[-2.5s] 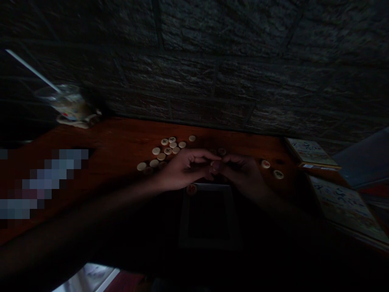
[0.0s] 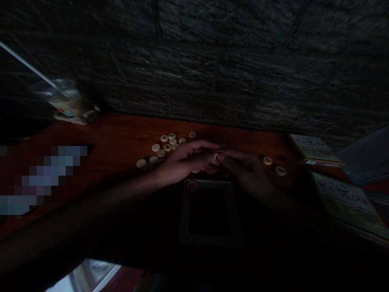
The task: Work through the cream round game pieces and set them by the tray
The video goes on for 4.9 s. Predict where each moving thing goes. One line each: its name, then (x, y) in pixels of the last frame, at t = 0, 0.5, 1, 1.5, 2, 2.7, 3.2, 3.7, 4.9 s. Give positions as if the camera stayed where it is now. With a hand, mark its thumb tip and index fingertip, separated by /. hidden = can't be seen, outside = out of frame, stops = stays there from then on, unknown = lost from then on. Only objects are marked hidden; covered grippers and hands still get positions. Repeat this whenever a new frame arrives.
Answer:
left hand: (217, 157)/(220, 148) (218, 161)/(220, 148) (217, 162)/(218, 146) (216, 160)/(217, 146) (218, 156)/(217, 160) (219, 162)/(217, 164) stops
right hand: (218, 157)/(210, 157) (212, 167)/(213, 154) stops

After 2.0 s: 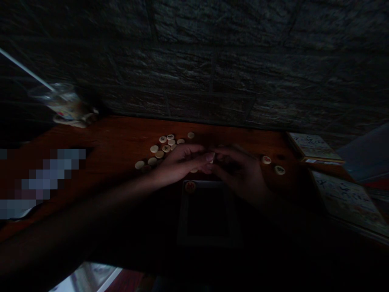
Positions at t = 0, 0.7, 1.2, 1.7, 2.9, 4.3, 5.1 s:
left hand: (215, 156)/(215, 160) (216, 162)/(215, 165) (216, 162)/(215, 164) (216, 162)/(216, 164) (214, 163)/(214, 163) (213, 160)/(212, 151) (213, 162)/(215, 152)
right hand: (210, 167)/(209, 153) (210, 166)/(208, 153) (209, 168)/(209, 153) (209, 168)/(208, 152) (211, 167)/(208, 154) (210, 162)/(210, 152) (213, 158)/(212, 158)

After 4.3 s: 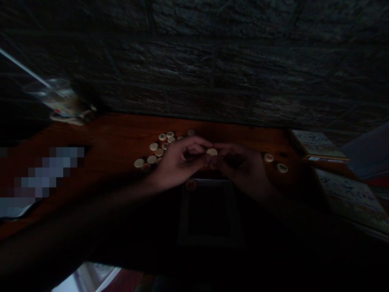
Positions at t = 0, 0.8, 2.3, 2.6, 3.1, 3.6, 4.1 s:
right hand: (211, 160)/(211, 149) (214, 156)/(213, 156) (211, 160)/(212, 158) (212, 156)/(211, 162) (215, 153)/(210, 155) (211, 160)/(210, 148) (212, 159)/(210, 153)

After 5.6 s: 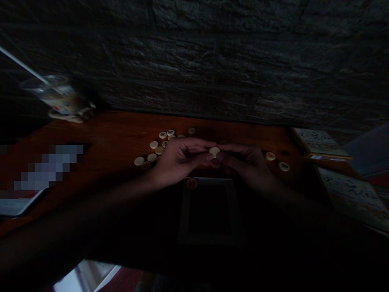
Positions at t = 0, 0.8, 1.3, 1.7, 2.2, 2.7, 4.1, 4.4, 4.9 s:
cream round game piece with black character: (215, 151) (214, 151) (215, 151) (215, 152) (215, 152) (213, 153) (213, 157) (213, 161) (208, 170)
left hand: (217, 159)/(219, 146) (217, 159)/(219, 146) (217, 158)/(219, 146) (217, 160)/(220, 148) (217, 159)/(220, 147) (215, 156)/(210, 143) (211, 157)/(212, 145) (211, 160)/(214, 148) (200, 140)/(202, 138)
right hand: (215, 156)/(212, 149) (216, 156)/(212, 149) (215, 155)/(211, 149) (213, 155)/(211, 153) (212, 159)/(211, 151) (211, 163)/(212, 148) (212, 166)/(211, 156) (215, 168)/(212, 160) (211, 178)/(209, 172)

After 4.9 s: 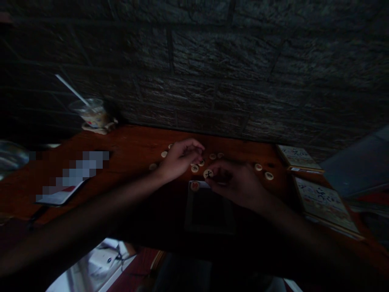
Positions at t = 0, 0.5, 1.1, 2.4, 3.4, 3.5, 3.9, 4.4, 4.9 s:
cream round game piece with black character: (208, 174) hidden hidden (203, 187) stops
cream round game piece with black character: hidden hidden hidden (161, 177) (163, 175) (166, 173) (176, 159) (209, 153) (213, 162)
left hand: (202, 151)/(204, 150) (196, 163)/(199, 166) (197, 167)/(201, 172) (160, 128)/(164, 132) (160, 179)/(165, 173) (161, 179)/(166, 170) (177, 166)/(175, 154) (211, 155)/(212, 149) (216, 166)/(217, 159)
right hand: (210, 180)/(208, 175) (208, 190)/(203, 187) (208, 191)/(199, 190) (227, 161)/(226, 169) (225, 163)/(226, 173) (225, 163)/(226, 174) (222, 163)/(222, 172) (223, 163)/(224, 173) (221, 163)/(218, 169)

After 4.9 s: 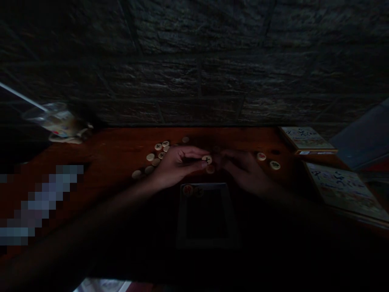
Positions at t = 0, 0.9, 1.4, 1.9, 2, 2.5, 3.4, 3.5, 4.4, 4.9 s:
cream round game piece with black character: (207, 160) (212, 164) (211, 165) (210, 166) (211, 167) (209, 166) (211, 166) (211, 166) (210, 164) (212, 168)
left hand: (211, 164)/(211, 155) (212, 170)/(217, 163) (213, 168)/(215, 163) (212, 167)/(214, 166) (213, 171)/(216, 164) (212, 165)/(214, 162) (213, 174)/(217, 161) (213, 174)/(217, 160) (213, 169)/(215, 160) (213, 175)/(218, 163)
right hand: (217, 160)/(214, 167) (209, 167)/(212, 171) stops

